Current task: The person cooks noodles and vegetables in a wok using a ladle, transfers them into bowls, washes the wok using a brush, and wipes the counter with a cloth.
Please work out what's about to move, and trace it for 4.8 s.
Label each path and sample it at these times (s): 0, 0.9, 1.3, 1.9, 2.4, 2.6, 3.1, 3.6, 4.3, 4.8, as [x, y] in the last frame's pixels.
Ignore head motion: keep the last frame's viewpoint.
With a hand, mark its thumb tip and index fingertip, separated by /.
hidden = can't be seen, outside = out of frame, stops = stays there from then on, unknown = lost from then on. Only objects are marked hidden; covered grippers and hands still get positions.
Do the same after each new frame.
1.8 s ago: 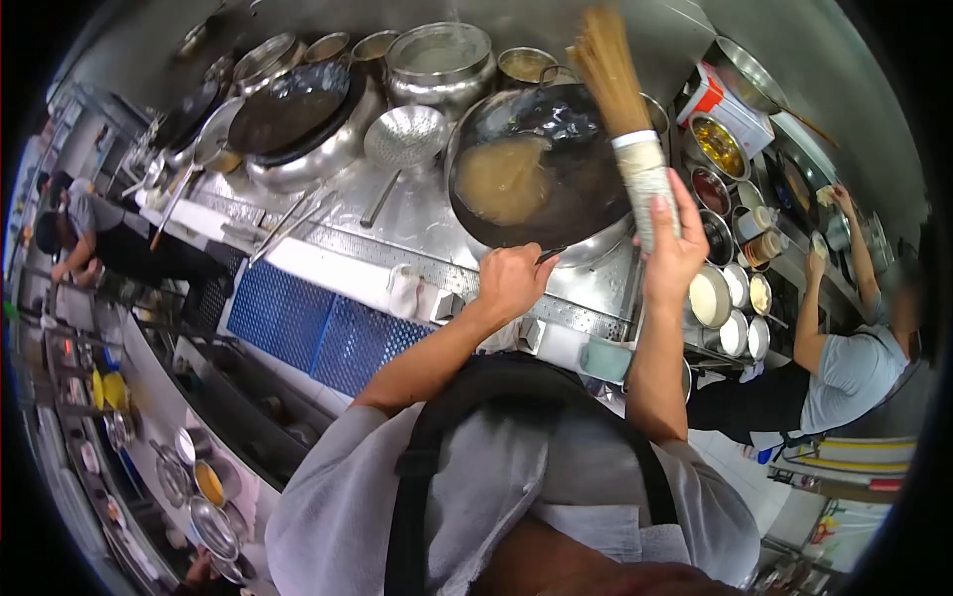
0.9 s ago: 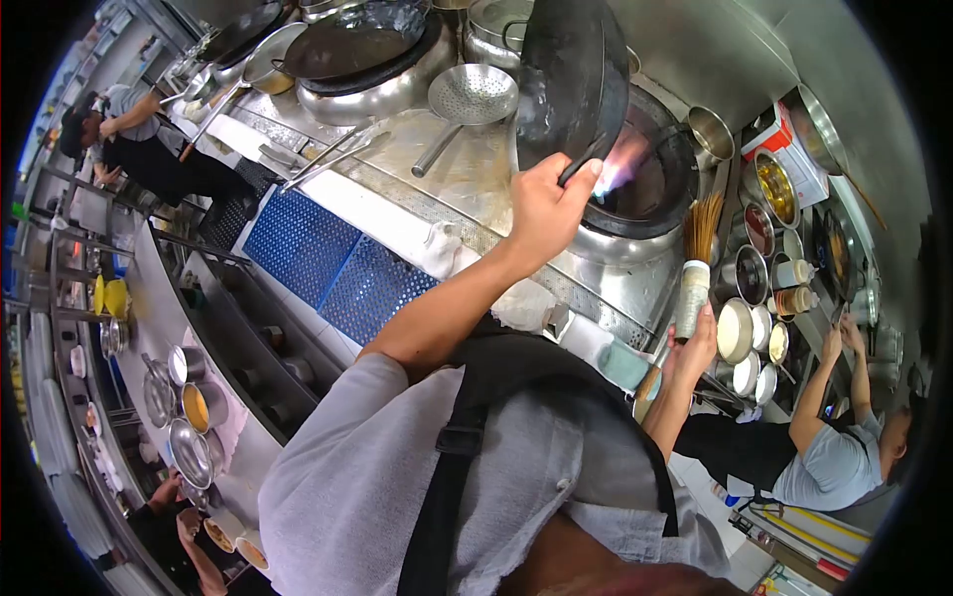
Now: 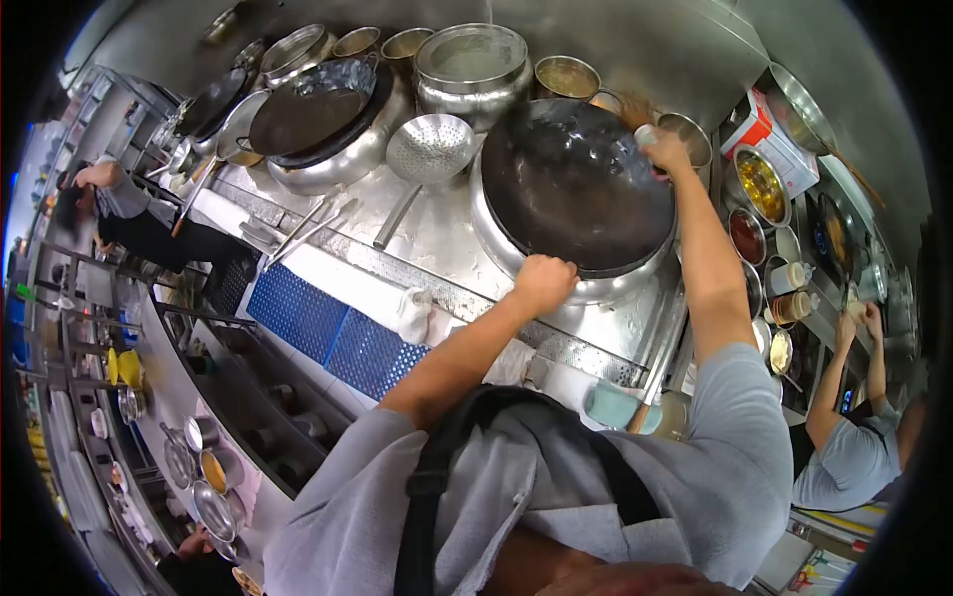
bamboo wok brush: [642, 128] [613, 183] [543, 227] [632, 215] [660, 161] [597, 194] [583, 201] [622, 177] [554, 235] [550, 222]
left hand: [578, 281]/[564, 281] [583, 281]/[570, 281] [547, 290]/[545, 284] [510, 319]/[509, 315] [576, 283]/[567, 281] [577, 285]/[567, 283] [572, 284]/[569, 275] [572, 280]/[571, 260] [582, 280]/[566, 281] [582, 279]/[566, 281]
right hand: [648, 138]/[665, 120] [629, 213]/[632, 194] [585, 259]/[573, 224] [645, 234]/[639, 201] [660, 188]/[665, 166] [615, 229]/[614, 207] [598, 235]/[599, 200] [633, 203]/[632, 183] [584, 277]/[571, 236] [590, 243]/[584, 208]

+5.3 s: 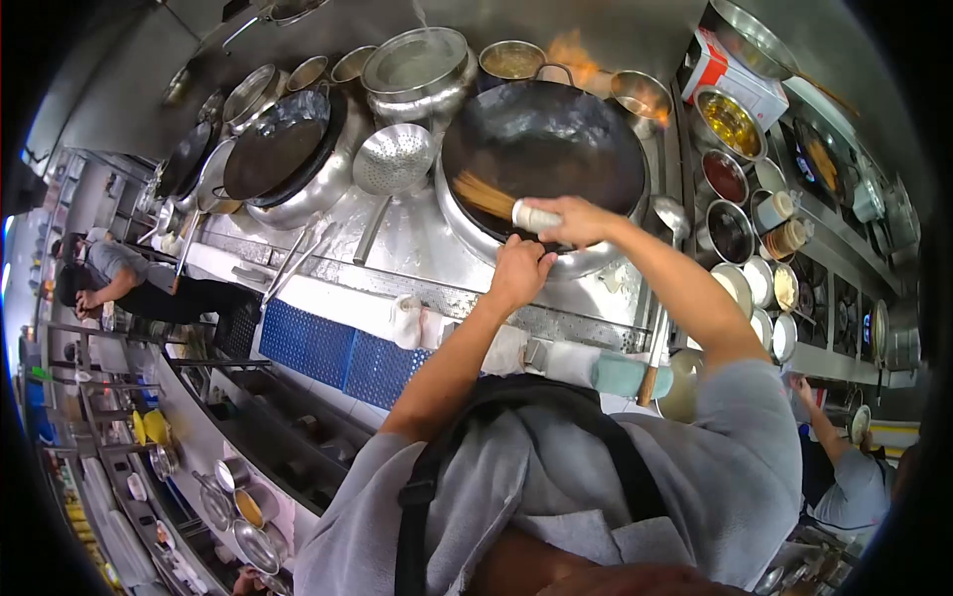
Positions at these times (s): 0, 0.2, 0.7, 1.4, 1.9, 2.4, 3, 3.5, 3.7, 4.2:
bamboo wok brush: [511, 209] [620, 105] [639, 170] [492, 137] [646, 230] [589, 328] stops
long steel ladle with wooden grip: [663, 310] [663, 310] [663, 310] [663, 310] [663, 310] [666, 291] [415, 66] [423, 30] [419, 89] [392, 109]
perforated steel skimmer: [392, 164] [392, 164] [392, 164] [392, 164] [392, 164] [392, 164] [388, 167] [389, 196] [393, 185] [372, 143]
left hand: [553, 249]/[538, 257] [556, 254]/[539, 263] [541, 255]/[540, 250] [548, 258]/[543, 262] [545, 259]/[541, 258] [454, 319]/[466, 303] [368, 244]/[357, 233] [369, 282]/[365, 282] [370, 260]/[366, 263] [327, 186]/[324, 192]
right hand: [544, 247]/[528, 209] [629, 138]/[634, 111] [660, 196]/[649, 158] [505, 167]/[507, 136] [643, 267]/[667, 243] [655, 364]/[669, 361] [479, 120]/[484, 120] [448, 56]/[451, 55] [433, 104]/[436, 105] [416, 117]/[414, 122]

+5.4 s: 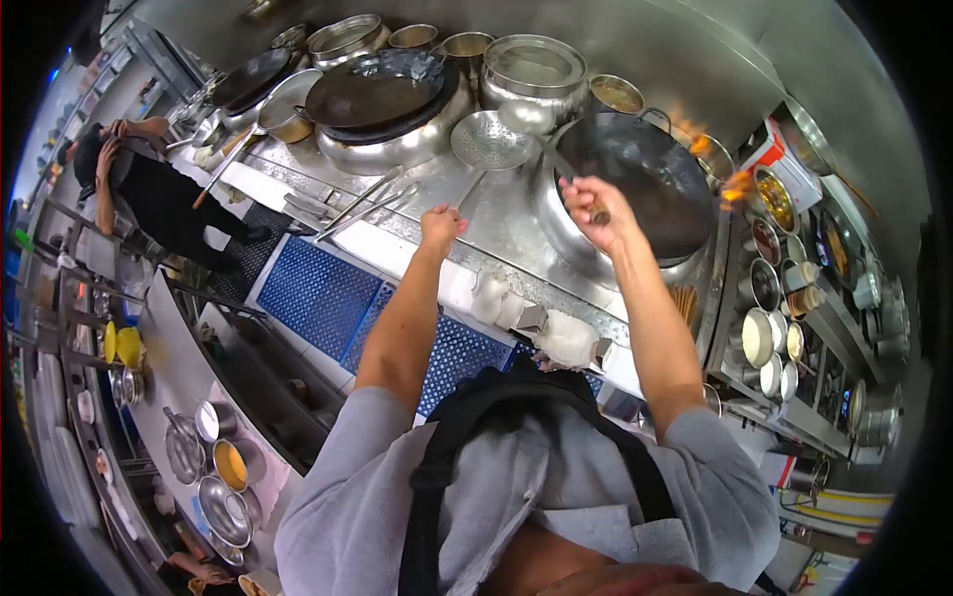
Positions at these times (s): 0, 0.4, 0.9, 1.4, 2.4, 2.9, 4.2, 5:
long steel ladle with wooden grip: [563, 167] [562, 273] [622, 360] [723, 336] [710, 330] [710, 330] hidden hidden
left hand: [456, 212]/[448, 205] [436, 228]/[425, 224] [424, 351]/[422, 355] [477, 371]/[473, 370] [450, 252]/[432, 236] [423, 326]/[412, 313] unknown
right hand: [578, 180]/[569, 184] [592, 314]/[567, 306] [648, 414]/[642, 413] [729, 384]/[726, 376] [637, 412]/[636, 398] [577, 390]/[583, 385] [569, 370]/[571, 363] [564, 392]/[567, 383]

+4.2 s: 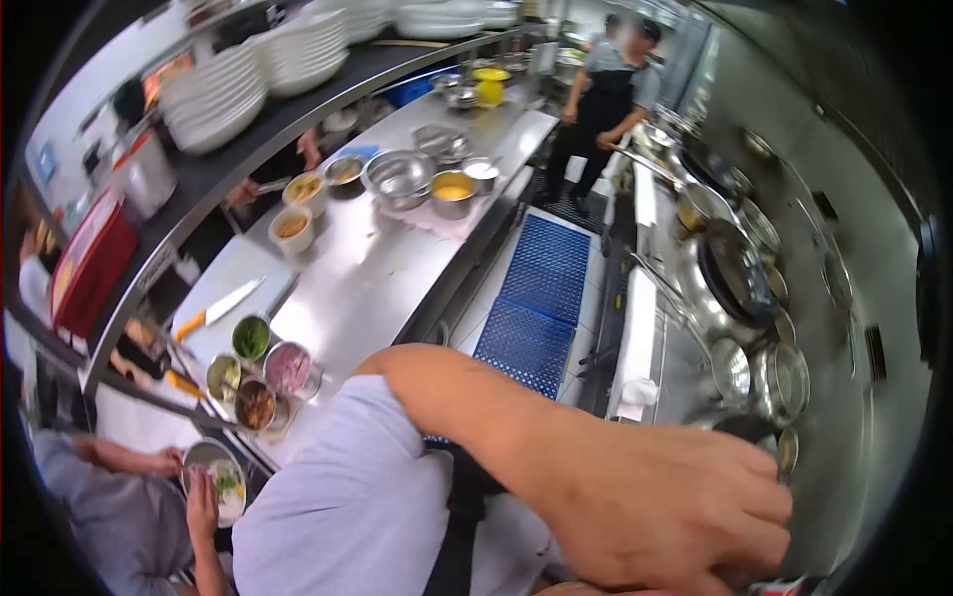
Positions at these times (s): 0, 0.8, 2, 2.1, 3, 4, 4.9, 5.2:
left hand: outside/[715, 586] [537, 475]/[577, 474] [408, 490]/[404, 493] [406, 491]/[402, 490] [379, 512]/[381, 504] [403, 392]/[405, 397] [420, 450]/[411, 452] [439, 453]/[429, 455]
right hand: [578, 482]/[580, 484] [556, 483]/[560, 486] [526, 429]/[529, 427] [515, 429]/[518, 429] [485, 416]/[486, 415] [470, 356]/[468, 361] [379, 158]/[377, 157] [389, 173]/[387, 172]

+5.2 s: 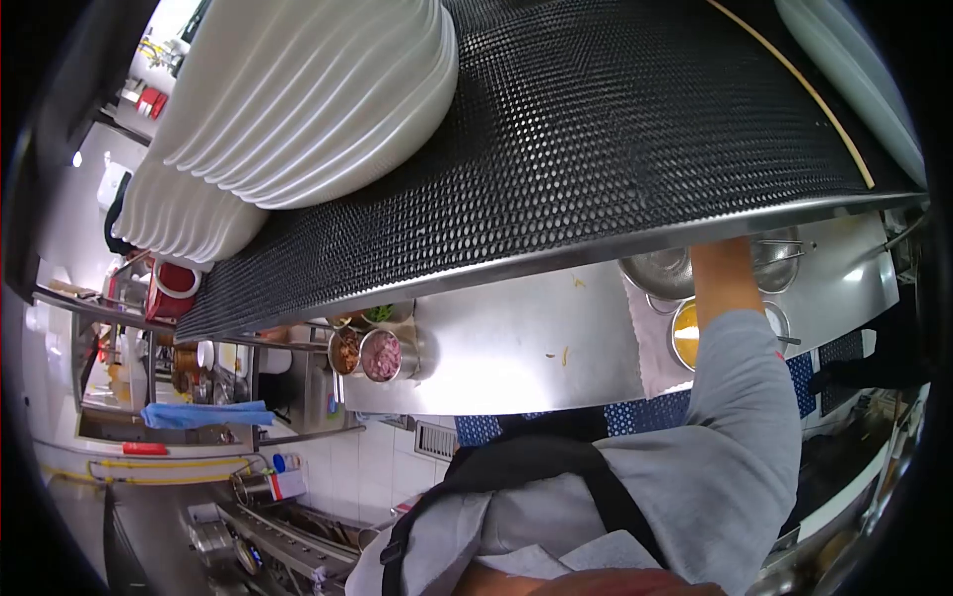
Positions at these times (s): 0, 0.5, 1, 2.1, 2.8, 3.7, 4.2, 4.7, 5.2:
blue wiping cloth: hidden [590, 211] [576, 254] [512, 309] [363, 413] [290, 391] [289, 415] [306, 405] [550, 364]
left hand: [451, 477]/[447, 469] [452, 491]/[451, 482] [437, 459]/[441, 461] [402, 477]/[407, 479] [356, 440]/[376, 438] [299, 402]/[295, 402] [274, 405]/[283, 398] [307, 406]/[321, 402] [362, 456]/[367, 458]
right hand: [680, 198]/[680, 193] [599, 190]/[596, 183] [570, 281]/[570, 277] [493, 330]/[504, 307] [371, 420]/[379, 406] [280, 376]/[282, 372] [272, 393]/[280, 372] [327, 407]/[318, 390] [543, 356]/[558, 337]

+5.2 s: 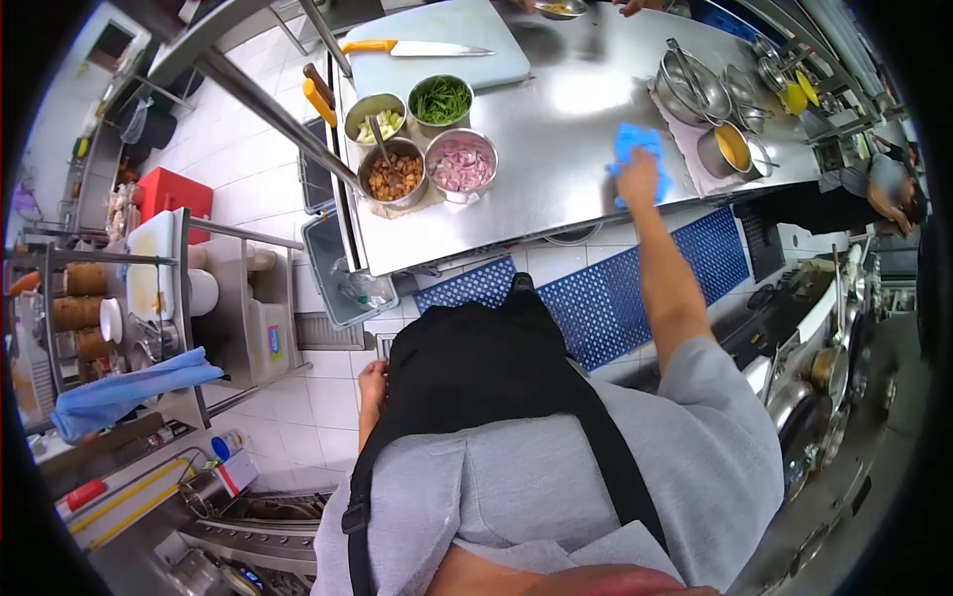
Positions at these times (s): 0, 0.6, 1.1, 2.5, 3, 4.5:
blue wiping cloth: [639, 161] [578, 77] [692, 175] [636, 52] [636, 52] hidden
pink rag: hidden hidden hidden hidden [594, 447] [561, 462]
left hand: [383, 359]/[388, 360] [401, 383]/[397, 383] [390, 368]/[387, 367] [440, 301]/[437, 302] [573, 226]/[578, 211] [529, 264]/[536, 261]
right hand: [613, 166]/[625, 147] [564, 73]/[573, 60] [674, 179]/[698, 183] [559, 93]/[565, 74] [591, 330]/[601, 320] [545, 447]/[543, 443]

